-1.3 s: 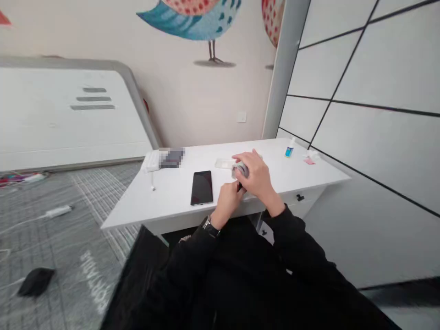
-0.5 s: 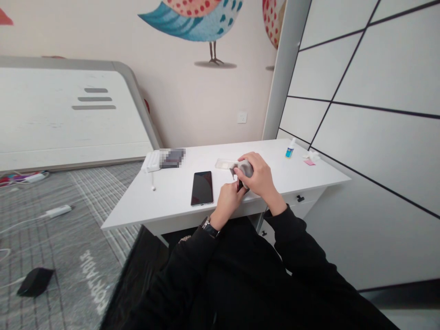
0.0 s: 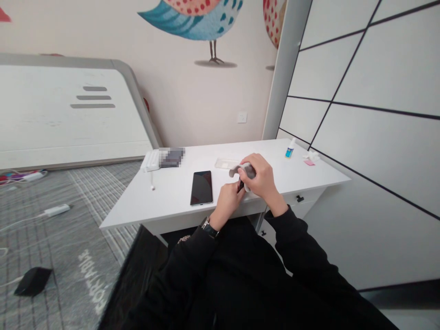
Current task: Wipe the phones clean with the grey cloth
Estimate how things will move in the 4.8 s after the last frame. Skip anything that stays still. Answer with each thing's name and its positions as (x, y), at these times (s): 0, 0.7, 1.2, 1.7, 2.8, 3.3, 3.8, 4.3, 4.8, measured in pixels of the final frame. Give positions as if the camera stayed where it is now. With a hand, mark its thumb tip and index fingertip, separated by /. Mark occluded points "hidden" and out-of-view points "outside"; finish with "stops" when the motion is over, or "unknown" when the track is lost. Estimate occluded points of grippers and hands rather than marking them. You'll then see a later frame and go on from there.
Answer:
lilac smartphone: (241, 183) (244, 180) (250, 189) (250, 187) (249, 191) (255, 186) (255, 186) (254, 186) (250, 191)
grey cleaning cloth: (244, 171) (247, 175) (250, 176) (260, 171) (256, 183) (248, 187) (246, 194) (246, 191) (253, 183)
left hand: (247, 188)/(242, 186) (247, 188)/(243, 185) (252, 197)/(249, 185) (251, 195)/(246, 179) (248, 196)/(243, 171) (247, 195)/(244, 172) (245, 193)/(244, 171) (246, 195)/(243, 171) (251, 200)/(245, 172)
right hand: (239, 170)/(240, 168) (256, 167)/(250, 173) (253, 173)/(256, 173) (264, 176)/(265, 165) (241, 199)/(243, 183) (237, 202)/(238, 187) (237, 206)/(234, 194) (245, 201)/(237, 193) (258, 189)/(255, 179)

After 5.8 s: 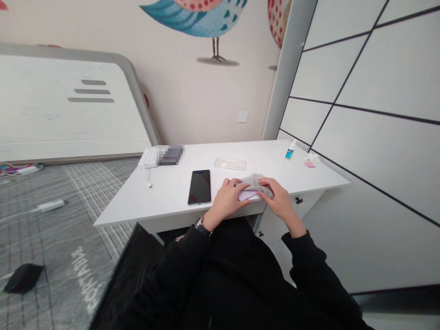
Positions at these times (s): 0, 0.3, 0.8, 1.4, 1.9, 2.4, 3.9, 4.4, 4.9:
left hand: (251, 199)/(248, 185) (250, 199)/(248, 186) (250, 198)/(247, 185) (250, 198)/(248, 185) (250, 198)/(247, 184) (248, 196)/(246, 177) stops
right hand: (258, 191)/(258, 185) (263, 180)/(262, 186) (262, 188)/(258, 188) (262, 180)/(261, 183) (263, 186)/(256, 182) (245, 203)/(248, 183) (248, 190)/(252, 177) (247, 192)/(251, 178) (247, 193)/(253, 181)

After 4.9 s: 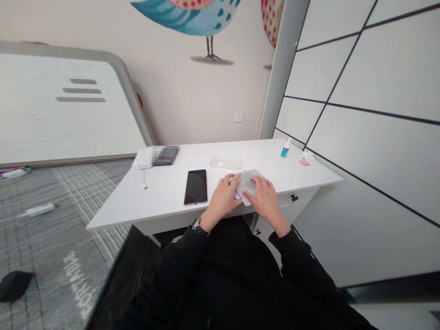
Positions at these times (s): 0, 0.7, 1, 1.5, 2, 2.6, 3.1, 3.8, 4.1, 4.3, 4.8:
lilac smartphone: (239, 195) (240, 194) (242, 192) (242, 192) (254, 183) (256, 180) (256, 179) (244, 191) (241, 191) (254, 182) (240, 192)
grey cleaning cloth: (249, 183) (249, 180) (251, 178) (251, 178) (242, 184) (245, 185) (245, 185) (254, 181) (249, 179) (240, 185) (247, 180)
right hand: (243, 192)/(250, 180) (241, 188)/(245, 179) (244, 184)/(251, 175) (245, 187)/(250, 177) (232, 201)/(231, 187) (238, 200)/(239, 184) (239, 198)/(240, 183) (258, 191)/(258, 179) (242, 191)/(247, 176) (231, 207)/(231, 187) (240, 192)/(243, 176)

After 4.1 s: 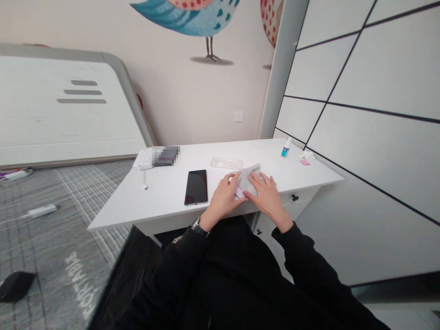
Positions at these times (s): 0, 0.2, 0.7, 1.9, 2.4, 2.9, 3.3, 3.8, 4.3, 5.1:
lilac smartphone: (241, 192) (254, 182) (240, 193) (239, 193) (254, 181) (245, 188) (245, 188) (254, 181) (245, 187) (246, 189)
grey cleaning cloth: (249, 180) (240, 185) (247, 181) (248, 180) (245, 190) (254, 179) (254, 176) (245, 188) (253, 176) (252, 185)
right hand: (242, 191)/(247, 176) (231, 207)/(231, 188) (240, 192)/(243, 177) (239, 190)/(243, 176) (238, 207)/(236, 191) (253, 190)/(254, 178) (247, 184)/(251, 173) (238, 205)/(235, 190) (250, 184)/(252, 174) (250, 199)/(250, 184)

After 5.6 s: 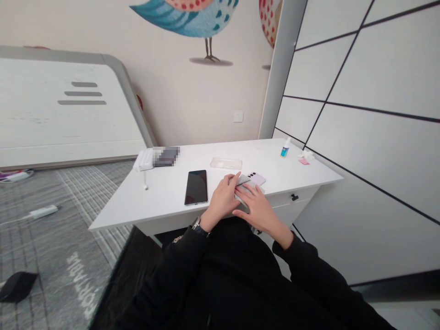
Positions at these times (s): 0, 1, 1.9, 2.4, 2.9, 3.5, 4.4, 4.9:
lilac smartphone: (254, 181) (252, 181) (245, 188) (254, 182) (244, 191) (257, 181) (248, 187) (243, 191)
grey cleaning cloth: (243, 192) (250, 188) (256, 178) (245, 193) (255, 182) (244, 185) (245, 182) (248, 176)
right hand: (231, 211)/(233, 189) (247, 206)/(246, 187) (255, 189)/(257, 176) (233, 216)/(232, 194) (255, 195)/(255, 181) (235, 197)/(236, 182) (239, 195)/(240, 179) (245, 187)/(247, 175)

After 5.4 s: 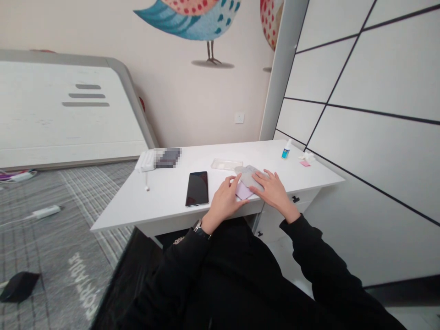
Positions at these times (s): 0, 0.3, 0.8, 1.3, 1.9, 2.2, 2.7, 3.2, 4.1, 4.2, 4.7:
lilac smartphone: (245, 191) (245, 191) (244, 192) (244, 191) (256, 183) (246, 189) (243, 192) (240, 195) (256, 181) (244, 192) (242, 193)
grey cleaning cloth: (250, 176) (249, 176) (250, 177) (249, 178) (242, 190) (253, 177) (250, 180) (250, 186) (247, 191) (250, 182) (251, 183)
right hand: (249, 187)/(252, 175) (248, 188)/(250, 176) (248, 191)/(250, 177) (249, 189)/(251, 175) (232, 209)/(230, 190) (252, 187)/(254, 173) (247, 192)/(248, 176) (241, 203)/(241, 183) (242, 208)/(240, 189) (247, 195)/(247, 179) (243, 196)/(247, 178)

